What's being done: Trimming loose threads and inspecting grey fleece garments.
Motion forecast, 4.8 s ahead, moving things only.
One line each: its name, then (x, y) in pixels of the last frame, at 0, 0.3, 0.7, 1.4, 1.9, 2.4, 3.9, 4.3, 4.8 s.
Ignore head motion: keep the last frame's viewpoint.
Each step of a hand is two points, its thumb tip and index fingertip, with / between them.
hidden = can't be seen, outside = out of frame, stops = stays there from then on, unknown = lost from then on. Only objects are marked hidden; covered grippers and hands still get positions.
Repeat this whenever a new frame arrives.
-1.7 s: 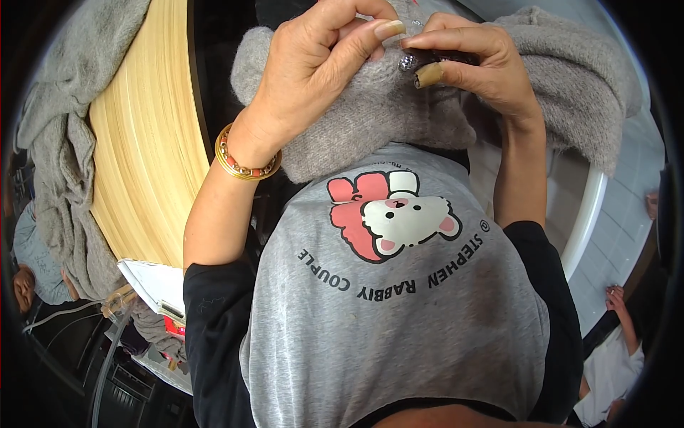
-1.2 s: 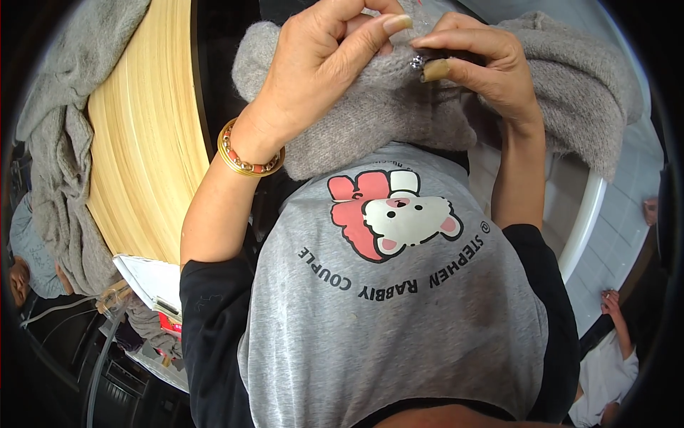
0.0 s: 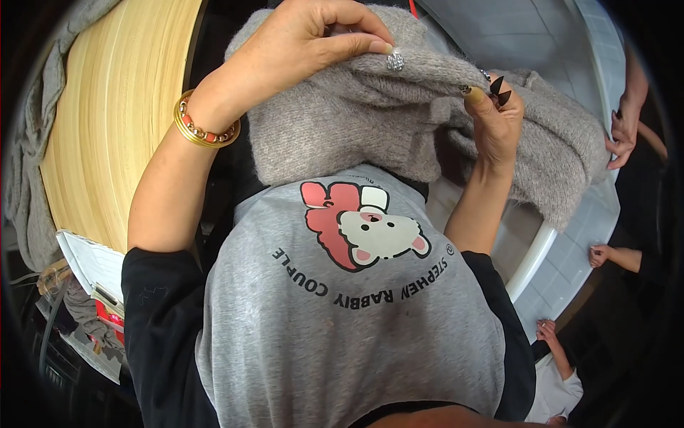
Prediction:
black thread snips: (499, 94) (464, 92) (450, 75) (444, 82) (449, 86) (441, 93) (484, 86) (518, 96) (515, 96)
grey fleece cardigan: (347, 107) (348, 113) (351, 122) (353, 125) (355, 125) (347, 130) (363, 99) stops
left hand: (392, 44)/(398, 43) (404, 32)/(407, 35) (414, 60)/(423, 56) (415, 71)/(429, 70) (419, 70)/(434, 67) (435, 74)/(434, 67) (364, 27)/(357, 33) (356, 11)/(366, 26) (355, 34)/(371, 32)
right hand: (468, 88)/(470, 85) (445, 94)/(444, 79) (448, 88)/(442, 48) (434, 100)/(426, 63) (437, 101)/(429, 66) (427, 111)/(419, 73) (458, 82)/(450, 73) (495, 90)/(486, 79) (487, 92)/(481, 73)

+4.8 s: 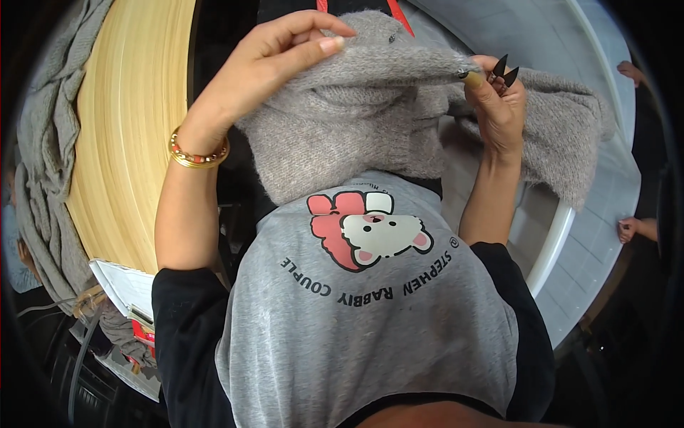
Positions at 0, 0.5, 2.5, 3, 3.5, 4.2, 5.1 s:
black thread snips: (502, 75) (454, 74) (441, 94) (537, 206) (542, 257) (635, 90) (505, 77)
grey fleece cardigan: (347, 112) (359, 126) hidden hidden hidden hidden hidden
grey fleece cardigan: (561, 131) (561, 131) (561, 131) (573, 131) (461, 11) (325, 99) (405, 113)
left hand: (330, 49)/(346, 43) (391, 52)/(396, 54) unknown
right hand: (473, 77)/(465, 59) (421, 84)/(418, 69) (418, 92)/(410, 77) (521, 221)/(504, 176) (504, 278)/(501, 238) unknown

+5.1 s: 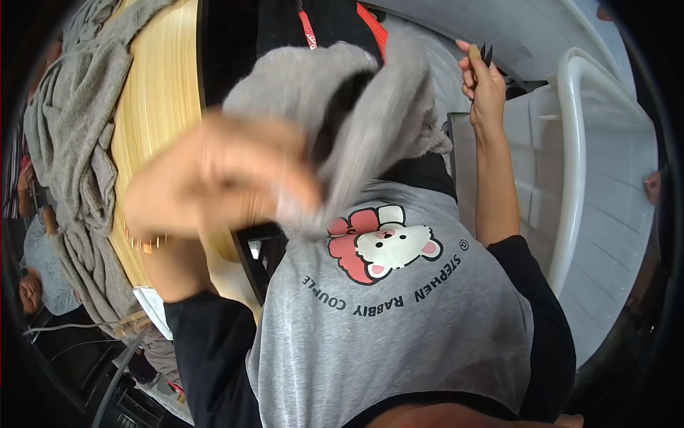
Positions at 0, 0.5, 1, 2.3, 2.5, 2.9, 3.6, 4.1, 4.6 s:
black thread snips: (485, 58) (408, 77) (403, 81) (355, 73) (354, 72) (372, 62) (426, 21) (431, 22) (426, 27)
grey fleece cardigan: (347, 112) (342, 136) (320, 139) (295, 152) (290, 160) (299, 149) (287, 155) (308, 156) (313, 159)
left hand: (289, 199)/(316, 197) (308, 146)/(306, 143) (323, 60)/(326, 52) (303, 88)/(297, 66) (293, 107)/(272, 98) (265, 108)/(246, 89) (263, 100)/(275, 69) (305, 125)/(306, 90) (295, 128)/(284, 109)
right hand: (471, 48)/(457, 43) (396, 82)/(390, 66) (381, 94)/(372, 82) (329, 91)/(322, 79) (332, 86)/(320, 83) (356, 69)/(331, 78) (421, 34)/(377, 24) (427, 31)/(392, 31) (421, 36)/(393, 41)

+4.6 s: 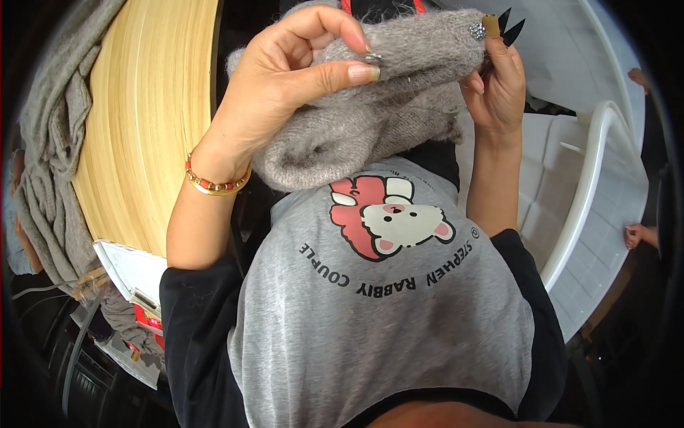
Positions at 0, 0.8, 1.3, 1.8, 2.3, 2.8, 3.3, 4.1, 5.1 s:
black thread snips: (507, 32) (556, 42) (594, 62) (543, 39) (427, 61) (406, 72) (398, 74) (414, 67) (514, 53)
grey fleece cardigan: (358, 118) (346, 111) (337, 113) (345, 107) (328, 125) (329, 128) (327, 128) (325, 135) (338, 124)
left hand: (358, 77)/(353, 50) (327, 77)/(329, 53) (301, 92)/(302, 57) (344, 62)/(351, 56) (333, 74)/(341, 35) (357, 79)/(355, 56) (345, 83)/(353, 52) (367, 80)/(370, 56) (354, 84)/(353, 63)
right hand: (497, 37)/(469, 29) (544, 47)/(527, 26) (579, 58)/(570, 45) (528, 32)/(513, 25) (411, 77)/(401, 42) (400, 92)/(386, 51) (402, 92)/(381, 59) (382, 95)/(376, 55) (486, 58)/(478, 43)

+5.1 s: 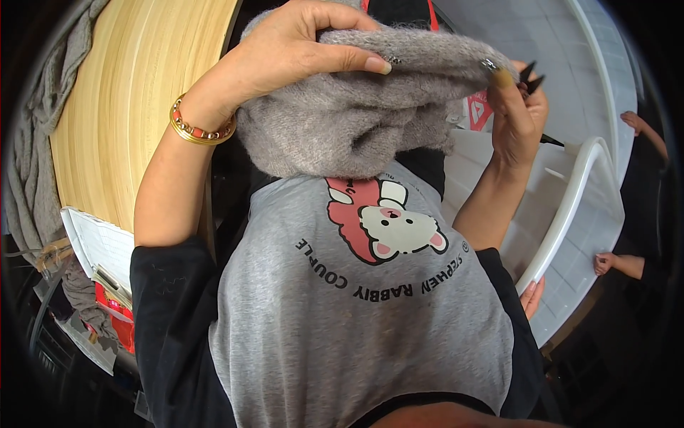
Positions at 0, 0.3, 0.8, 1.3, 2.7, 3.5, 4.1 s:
black thread snips: (528, 81) (519, 73) (442, 75) (426, 73) (539, 100) (432, 48) (512, 122)
grey fleece cardigan: (353, 112) (354, 110) (343, 114) (342, 118) (339, 93) (341, 84) (348, 98)
left hand: (385, 74)/(385, 56) (390, 71)/(382, 58) (395, 76)/(401, 56) (392, 81)/(392, 66) (317, 48)/(299, 24) (276, 59)/(275, 43) (125, 52)/(141, 29)
right hand: (503, 80)/(497, 66) (494, 71)/(490, 56) (429, 90)/(426, 53) (429, 89)/(416, 54) (498, 91)/(500, 83) (417, 41)/(419, 59) (489, 130)/(480, 108)

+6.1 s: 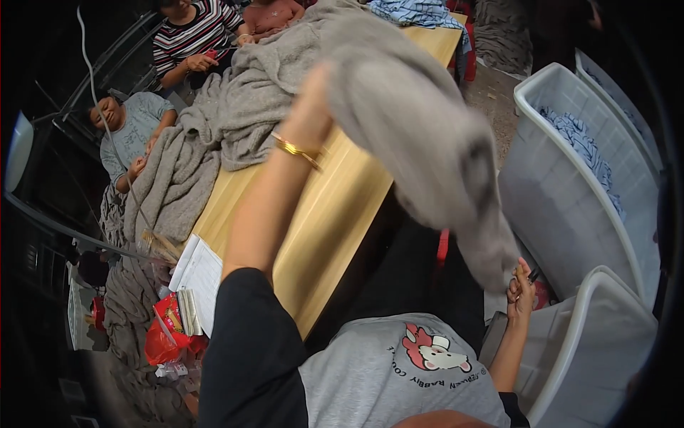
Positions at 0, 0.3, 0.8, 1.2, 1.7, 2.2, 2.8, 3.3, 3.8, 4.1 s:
black thread snips: (524, 280) (508, 252) (485, 245) (478, 249) (468, 255) (469, 261) (474, 262) (478, 258) (468, 259) (468, 255)
grey fleece cardigan: (427, 144) (282, 49) hidden hidden hidden hidden hidden hidden hidden hidden
left hand: (335, 76)/(347, 70) (292, 22)/(274, 4) (493, 99)/(485, 70) (457, 104)/(445, 72) (441, 105)/(423, 67) (501, 135)/(498, 80) (497, 128)/(482, 58) (477, 116)/(461, 54) (467, 103)/(454, 49) (458, 90)/(439, 37)
right hand: (519, 265)/(519, 255) (506, 253)/(502, 242) (469, 249)/(467, 245) (460, 254)/(459, 248) (449, 261)/(448, 254) (448, 273)/(449, 263) (453, 272)/(453, 265) (458, 267)/(457, 262) (449, 266)/(447, 262) (454, 255)/(447, 259)

